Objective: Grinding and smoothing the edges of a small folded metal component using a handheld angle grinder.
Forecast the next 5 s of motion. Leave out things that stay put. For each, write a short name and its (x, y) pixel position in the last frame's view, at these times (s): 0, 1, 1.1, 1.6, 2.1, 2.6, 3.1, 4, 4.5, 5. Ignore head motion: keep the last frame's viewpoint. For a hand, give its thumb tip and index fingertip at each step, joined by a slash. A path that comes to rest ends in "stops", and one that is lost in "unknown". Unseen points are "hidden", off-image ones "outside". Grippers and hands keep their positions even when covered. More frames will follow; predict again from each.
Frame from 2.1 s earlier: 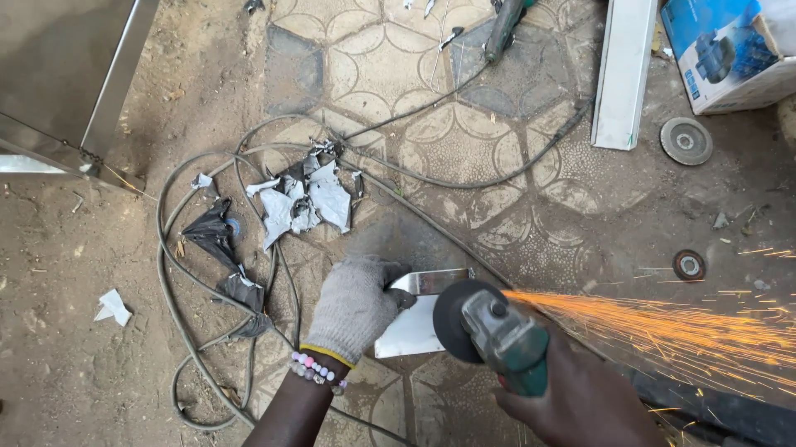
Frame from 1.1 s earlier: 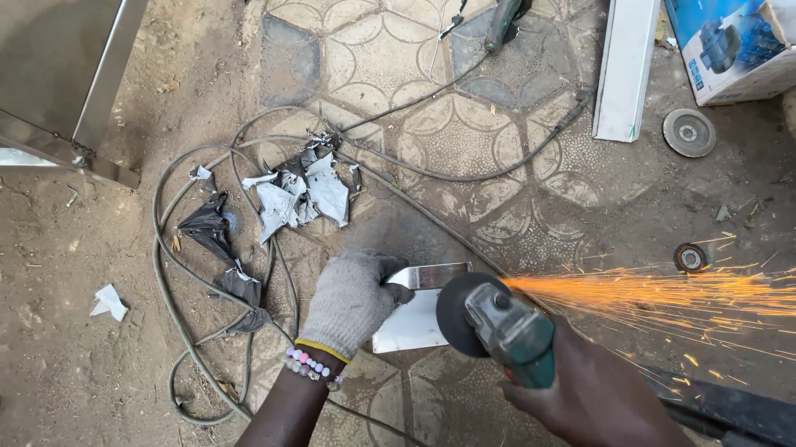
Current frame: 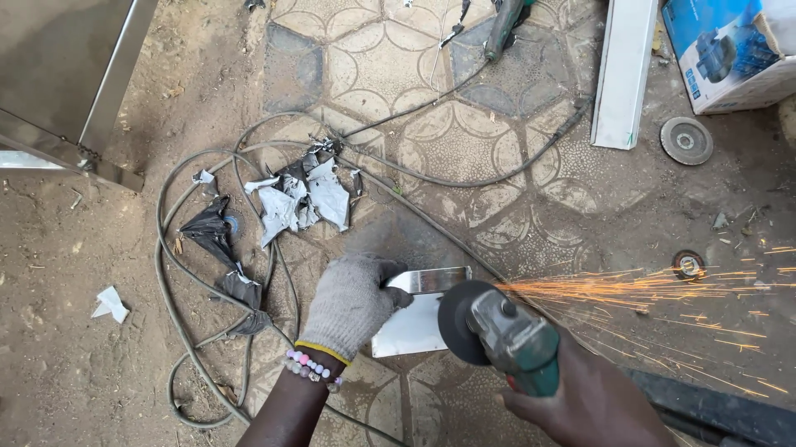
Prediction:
green angle grinder: (514, 339) (511, 319) (507, 301) (564, 359) (514, 323) (531, 339) (591, 355) (565, 355) (498, 341) (494, 363)
small folded metal component: (414, 310) (414, 312) (413, 312) (424, 310) (417, 315) (423, 313) (410, 304) (378, 271) stops
left hand: (408, 297)/(404, 272) (406, 293)/(406, 270) (406, 294)/(408, 268) (412, 299)/(414, 275) (413, 299)/(409, 273) (414, 293)/(413, 276) (406, 296)/(391, 296) (371, 284)/(377, 287) (378, 289)/(373, 323) (377, 288)/(380, 292)
right hand: (505, 398)/(531, 321) (502, 379)/(545, 329) (497, 361)/(538, 317) (531, 406)/(561, 350) (500, 379)/(541, 334) (522, 398)/(555, 353) (605, 351)/(588, 354) (598, 378)/(584, 362) (490, 398)/(514, 323) (500, 425)/(533, 339)

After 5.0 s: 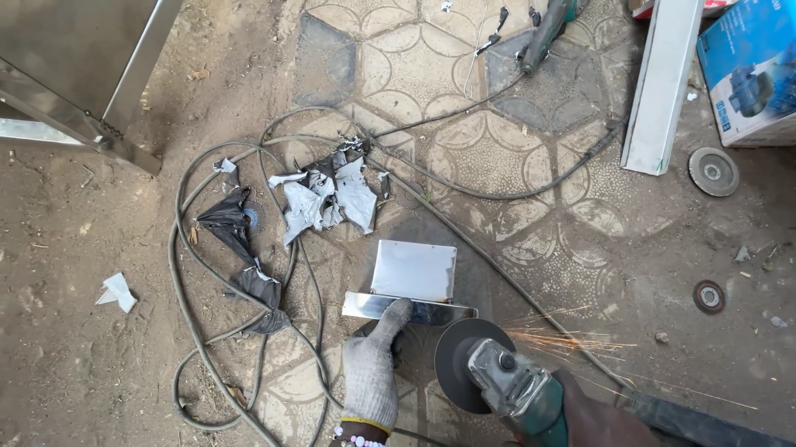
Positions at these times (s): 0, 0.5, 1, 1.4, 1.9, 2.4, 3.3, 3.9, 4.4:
green angle grinder: (514, 385) (502, 390) (505, 379) (479, 362) (474, 375) (480, 374) (483, 380) (470, 387) (489, 396)
left hand: (407, 301)/(407, 304) (405, 303)/(404, 325) (402, 298)/(394, 338) (405, 302)/(382, 329) (407, 301)/(389, 324) (402, 303)/(390, 326) (397, 299)/(388, 319) stops
right hand: outside/(554, 362) outside/(530, 384) (485, 441)/(540, 410) (464, 418)/(517, 390) (468, 435)/(515, 402) (466, 436)/(517, 400) (463, 443)/(513, 410) outside/(506, 414) outside/(520, 433)

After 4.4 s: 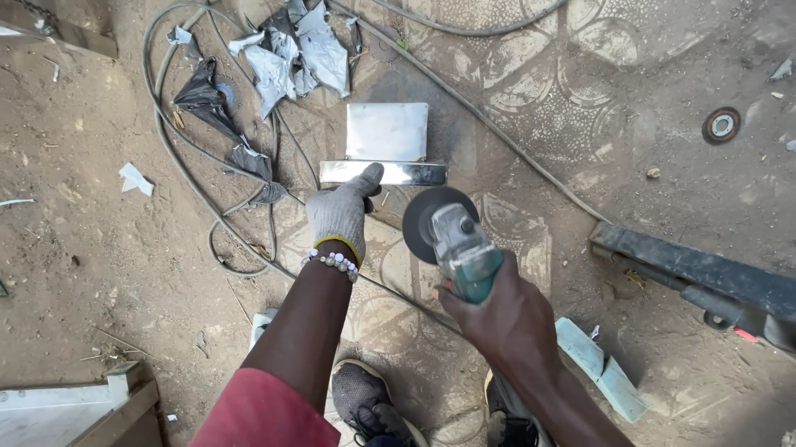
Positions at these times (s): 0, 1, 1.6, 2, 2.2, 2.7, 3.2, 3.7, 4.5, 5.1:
green angle grinder: (463, 246) (459, 221) (455, 249) (462, 231) (458, 223) (467, 237) (472, 225) (496, 251) (510, 121) (471, 100)
left hand: (380, 168)/(375, 187) (388, 171)/(378, 192) (378, 169)/(375, 189) (379, 169)/(375, 189) (385, 171)/(377, 191) (379, 169)/(376, 190) (377, 170)/(379, 193) (383, 173)/(386, 201) (366, 159)/(345, 193) (368, 159)/(349, 196)
right hand: (439, 292)/(489, 271) (441, 266)/(491, 241) (438, 293)/(488, 272) (441, 275)/(492, 247) (442, 269)/(488, 243) (444, 282)/(490, 256) (455, 270)/(504, 243) (481, 296)/(530, 265) (491, 178)/(547, 136) (461, 154)/(508, 106)

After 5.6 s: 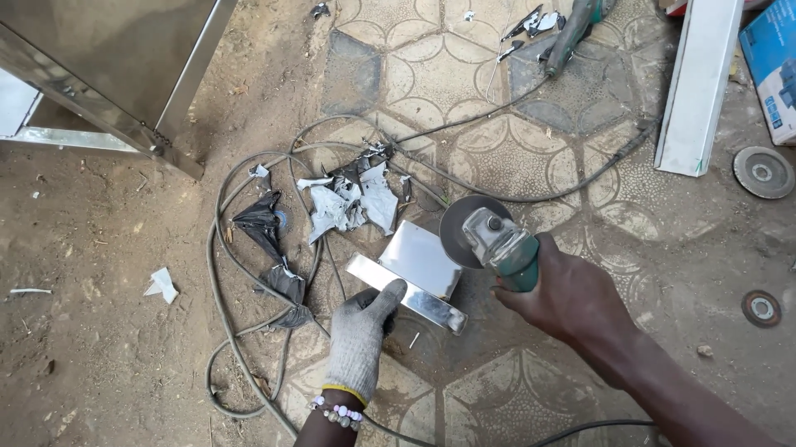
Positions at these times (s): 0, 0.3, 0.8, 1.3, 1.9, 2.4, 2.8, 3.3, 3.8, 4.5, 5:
green angle grinder: (499, 245) (496, 250) (482, 277) (526, 233) (597, 65) (518, 63) (505, 4) (458, 18) outside (491, 42) (492, 45)
small folded metal component: (414, 273) (411, 272) (407, 274) (397, 255) (370, 160) (361, 47) (378, 30) (393, 35) (402, 27) (403, 26) (406, 33)
left hand: (403, 281)/(381, 317) (403, 280)/(377, 316) (403, 279)/(378, 319) (392, 257)/(392, 268) (360, 163)/(351, 181) (353, 46)/(360, 54) (366, 31)/(351, 49) (386, 37)/(364, 47) (393, 21)/(395, 39) (392, 24)/(377, 37) (392, 25)/(390, 39)
right hand: (493, 292)/(536, 252) (491, 300)/(526, 253) (482, 332)/(516, 261) (507, 278)/(538, 241) (552, 90)/(604, 91) (494, 86)/(533, 82) (477, 29)/(515, 24) (450, 43)/(480, 29) (448, 21)/(475, 5) (482, 68)/(507, 43) (485, 72)/(497, 56)

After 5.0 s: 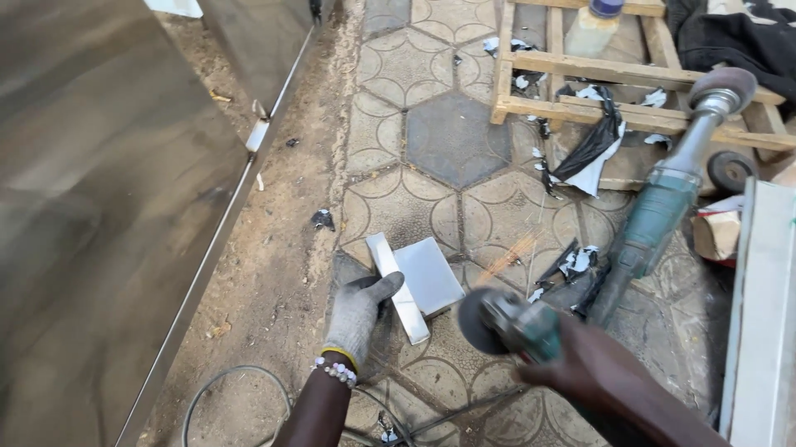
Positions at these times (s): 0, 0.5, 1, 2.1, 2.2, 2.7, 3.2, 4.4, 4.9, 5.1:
green angle grinder: (521, 327) (492, 283) (471, 303) (543, 281) (559, 295) (557, 332) (547, 339) (504, 306) (514, 284) (523, 292)
left hand: (401, 279)/(397, 282) (401, 278)/(369, 299) (399, 276)/(384, 302) (394, 273)/(382, 299) (373, 267)/(373, 305) (423, 338)/(393, 319) (401, 259)/(392, 268) (403, 291)/(394, 314) stops
right hand: (517, 377)/(526, 332) (486, 328)/(520, 295) (467, 349)/(498, 314) (518, 322)/(569, 306) (534, 332)/(578, 307) (531, 373)/(566, 344) (522, 389)/(549, 348) (495, 357)/(537, 322) (503, 337)/(541, 302) (509, 340)/(553, 296)

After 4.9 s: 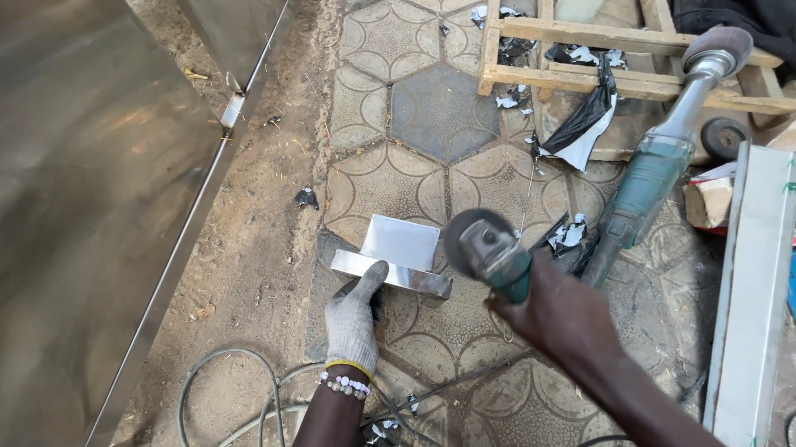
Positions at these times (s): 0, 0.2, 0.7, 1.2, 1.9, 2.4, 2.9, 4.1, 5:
green angle grinder: (495, 257) (504, 264) (483, 270) (518, 255) (605, 321) (602, 327) (575, 321) (495, 331) (495, 328)
small folded metal component: (397, 255) (394, 255) (392, 253) (392, 252) (384, 246) (421, 317) (391, 307) (402, 318) (409, 319)
left hand: (381, 266)/(373, 291) (380, 266)/(369, 293) (379, 265)/(368, 297) (379, 264)/(373, 287) (425, 281)/(414, 286) (409, 300)/(404, 311) (376, 302)/(379, 285) (395, 324)/(392, 293) (397, 327)/(392, 292)
right hand: (484, 310)/(523, 274) (490, 313)/(535, 267) (474, 322)/(514, 280) (496, 304)/(541, 268) (569, 359)/(597, 339) (565, 370)/(590, 354) (546, 372)/(575, 334) (484, 386)/(514, 320) (481, 380)/(520, 317)

